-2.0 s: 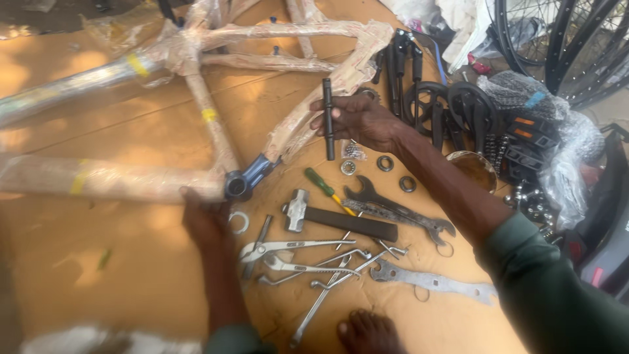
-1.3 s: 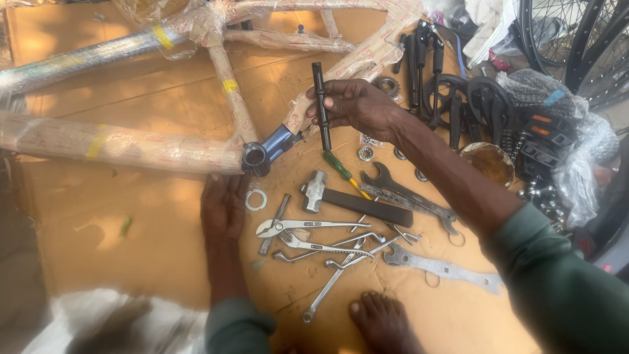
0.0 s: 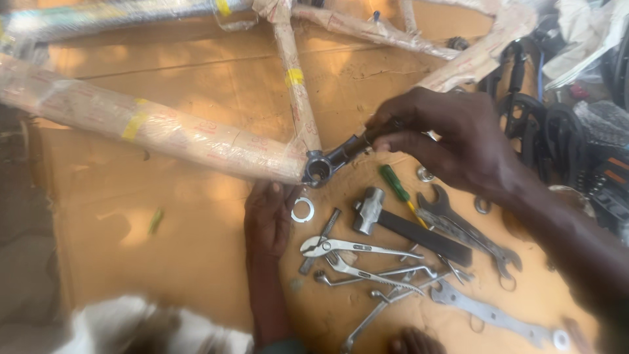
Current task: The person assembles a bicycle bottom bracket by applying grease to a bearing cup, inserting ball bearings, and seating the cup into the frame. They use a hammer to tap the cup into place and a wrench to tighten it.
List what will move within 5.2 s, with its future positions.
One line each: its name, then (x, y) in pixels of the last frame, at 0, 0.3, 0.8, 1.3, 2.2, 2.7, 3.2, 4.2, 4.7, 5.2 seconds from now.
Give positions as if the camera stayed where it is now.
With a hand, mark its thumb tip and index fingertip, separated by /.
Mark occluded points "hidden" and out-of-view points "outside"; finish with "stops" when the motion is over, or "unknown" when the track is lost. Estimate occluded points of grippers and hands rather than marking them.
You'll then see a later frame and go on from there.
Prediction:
black bottom bracket spindle: (369, 139) (360, 148) (331, 166) (327, 166) (319, 165) (319, 165) (319, 165) hidden hidden hidden
silver bearing cup: (426, 174) hidden hidden hidden (398, 164) (317, 137) (316, 150) (321, 150) (319, 142) (320, 145)
left hand: (275, 185)/(281, 165) (275, 193)/(283, 176) (277, 196)/(284, 178) (277, 188)/(283, 169) (273, 175)/(267, 148) (276, 175)/(270, 145) (283, 171)/(277, 144) (289, 169)/(286, 139) stops
right hand: (382, 143)/(379, 122) (367, 157)/(363, 142) (347, 176)/(338, 161) (377, 159)/(373, 138) (395, 172)/(386, 152) (319, 157)/(326, 119) (322, 167)/(305, 120) (335, 163)/(318, 149) (320, 160)/(342, 140) (322, 154)/(339, 139)

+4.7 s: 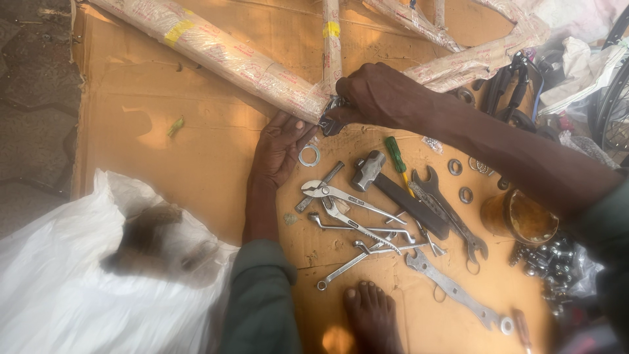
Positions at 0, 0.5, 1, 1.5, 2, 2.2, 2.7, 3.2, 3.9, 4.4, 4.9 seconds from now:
right hand: (333, 119)/(356, 106) (336, 115)/(354, 105) (336, 118)/(346, 107) (334, 116)/(354, 103) (327, 134)/(353, 104) (334, 115)/(360, 108) (327, 115)/(351, 103) (329, 121)/(351, 105) (320, 119)/(347, 106) (329, 122)/(340, 112) (323, 120)/(334, 104)

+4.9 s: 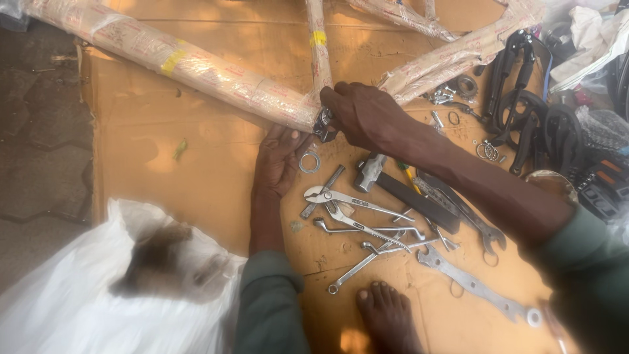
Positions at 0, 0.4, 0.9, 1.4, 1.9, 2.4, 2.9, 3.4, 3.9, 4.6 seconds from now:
silver slip-joint pliers: (349, 200) (349, 200) (349, 200) (349, 200) (349, 200) (349, 200) (349, 200) (343, 196) (376, 146) (356, 165)
grease-stained white sack: (136, 286) (136, 286) (136, 286) (118, 302) (124, 294) (130, 284) (137, 273) stops
left hand: (297, 133)/(296, 110) (297, 133)/(297, 111) (299, 132)/(300, 111) (301, 135)/(300, 116) (304, 138)/(301, 123) (300, 137)/(295, 126) (286, 133)/(279, 125) (246, 142)/(249, 141) (353, 149)/(352, 144) (336, 162)/(337, 157)
right hand: (321, 126)/(331, 108) (323, 124)/(335, 109) (325, 124)/(341, 112) (175, 271)/(162, 255) (184, 270)/(183, 265) (194, 261)/(173, 236) (364, 240)/(372, 209) (361, 222)/(360, 201) (365, 195)/(362, 183) (353, 209)/(343, 188)

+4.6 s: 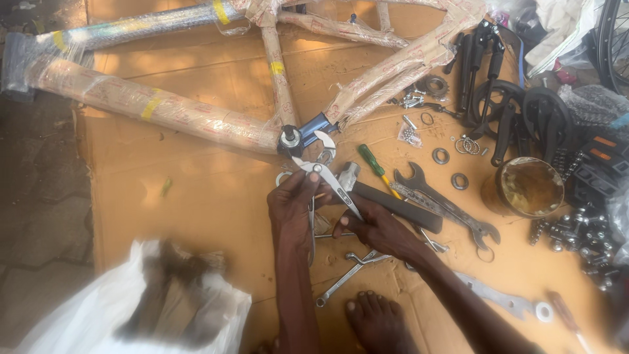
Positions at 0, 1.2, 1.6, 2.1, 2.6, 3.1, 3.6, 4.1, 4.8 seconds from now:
silver bearing cup: (289, 140) (294, 138) (298, 142) (305, 146) (307, 147) (308, 149) (306, 148) (306, 149) (302, 147)
silver slip-joint pliers: (324, 179) (324, 163) (309, 173) (324, 172) (328, 173) (325, 172) (319, 169) (327, 188) (315, 172)
left hand: (316, 177)/(319, 172) (245, 147)/(233, 119) (240, 142)/(238, 116) (235, 139)/(240, 121) (235, 139)/(238, 121) (238, 143)/(237, 118) (235, 146)/(236, 123) stops
right hand: (340, 220)/(330, 201) (358, 185)/(327, 192) (310, 223)/(309, 230) (339, 187)/(336, 215) (334, 202)/(325, 225) (343, 185)/(340, 214) (323, 185)/(317, 215) (338, 229)/(326, 220) (333, 189)/(314, 213)

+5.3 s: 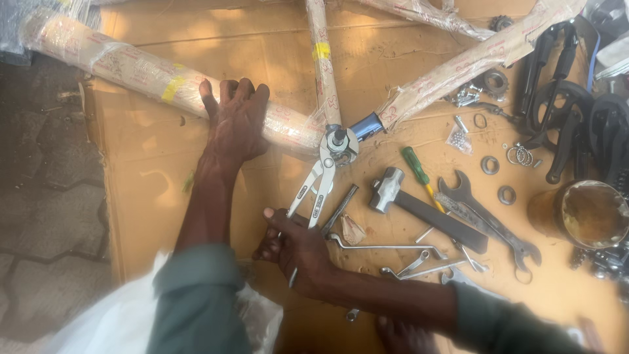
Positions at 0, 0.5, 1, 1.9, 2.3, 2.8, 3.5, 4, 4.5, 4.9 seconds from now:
silver slip-joint pliers: (318, 185) (325, 187) (323, 186) (361, 178) (349, 184) (342, 183) (363, 177) (343, 187) (346, 185) (335, 185)
right hand: (277, 224)/(284, 234) (285, 219)/(299, 239) (283, 217)/(296, 234) (356, 227)/(376, 237) (325, 224)/(341, 235) (330, 229)/(331, 242) (364, 223)/(391, 239) (326, 222)/(333, 236) (327, 237)/(358, 244) (318, 218)/(322, 230)

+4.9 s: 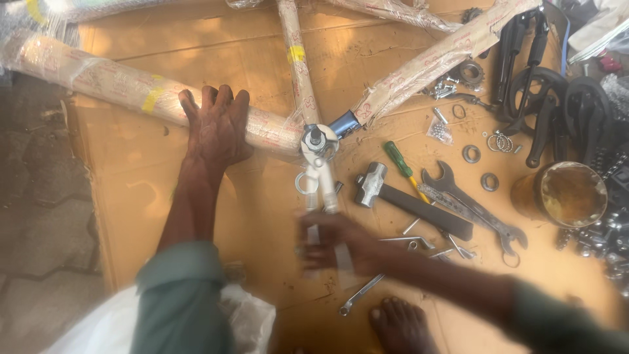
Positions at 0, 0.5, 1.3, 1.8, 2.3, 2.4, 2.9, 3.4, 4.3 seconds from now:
silver slip-joint pliers: (320, 184) (338, 181) (326, 259) (302, 266) stops
steel chisel punch: (318, 220) (318, 220) (318, 220) (330, 192) (345, 160) (382, 138) (359, 133) (355, 134) (359, 167)
steel hammer with dark handle: (408, 203) (408, 203) (408, 203) (408, 203) (408, 203) (408, 203) (418, 209) (416, 207) (518, 195)
left hand: (241, 132)/(240, 112) (245, 136)/(242, 113) (235, 128)/(218, 83) (324, 184)/(311, 175) (401, 155)/(412, 129) (406, 140)/(419, 110) (388, 121)/(390, 98) (381, 124)/(383, 104) (379, 161)/(380, 146)
right hand: (308, 218)/(312, 229) (332, 231)/(365, 236) (348, 276)/(340, 255) (387, 205)/(388, 179) (387, 202)/(388, 188) (387, 199)/(389, 186) (393, 196)/(393, 176) (393, 195)/(396, 174) (469, 181)/(480, 175)

